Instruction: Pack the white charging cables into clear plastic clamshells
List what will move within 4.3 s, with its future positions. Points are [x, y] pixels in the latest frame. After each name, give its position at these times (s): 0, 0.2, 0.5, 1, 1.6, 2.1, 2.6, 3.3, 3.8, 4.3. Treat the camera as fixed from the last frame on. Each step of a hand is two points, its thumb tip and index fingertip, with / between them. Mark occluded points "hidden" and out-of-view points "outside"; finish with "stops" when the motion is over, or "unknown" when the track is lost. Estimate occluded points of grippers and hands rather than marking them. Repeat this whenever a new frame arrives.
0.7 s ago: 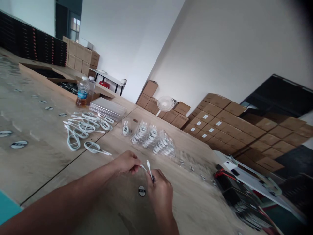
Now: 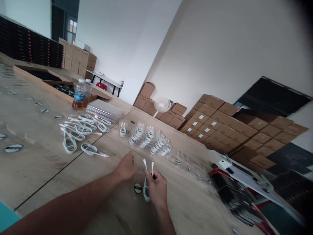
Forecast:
coiled white charging cable: [148, 184] [147, 183] [148, 185] [145, 184] [141, 184] [138, 179] [139, 175] [143, 177] [142, 178] [145, 181]
clear plastic clamshell with round label: [138, 180] [137, 180] [141, 179] [137, 170] [136, 168] [133, 169] [134, 168] [138, 171] [136, 171] [138, 173]
left hand: [139, 167]/[138, 155] [139, 164]/[138, 164] [143, 165]/[141, 161] [143, 159]/[140, 157] [144, 156]/[140, 160] [139, 153]/[133, 156] [138, 151]/[134, 153] [145, 158]/[141, 153] [146, 159]/[144, 156] [148, 164]/[145, 160]
right hand: [147, 170]/[146, 175] [146, 169]/[145, 174] [148, 168]/[147, 176] [147, 167]/[146, 176] [140, 165]/[140, 174] [138, 169]/[138, 170] [145, 167]/[143, 167] [146, 168]/[145, 169] stops

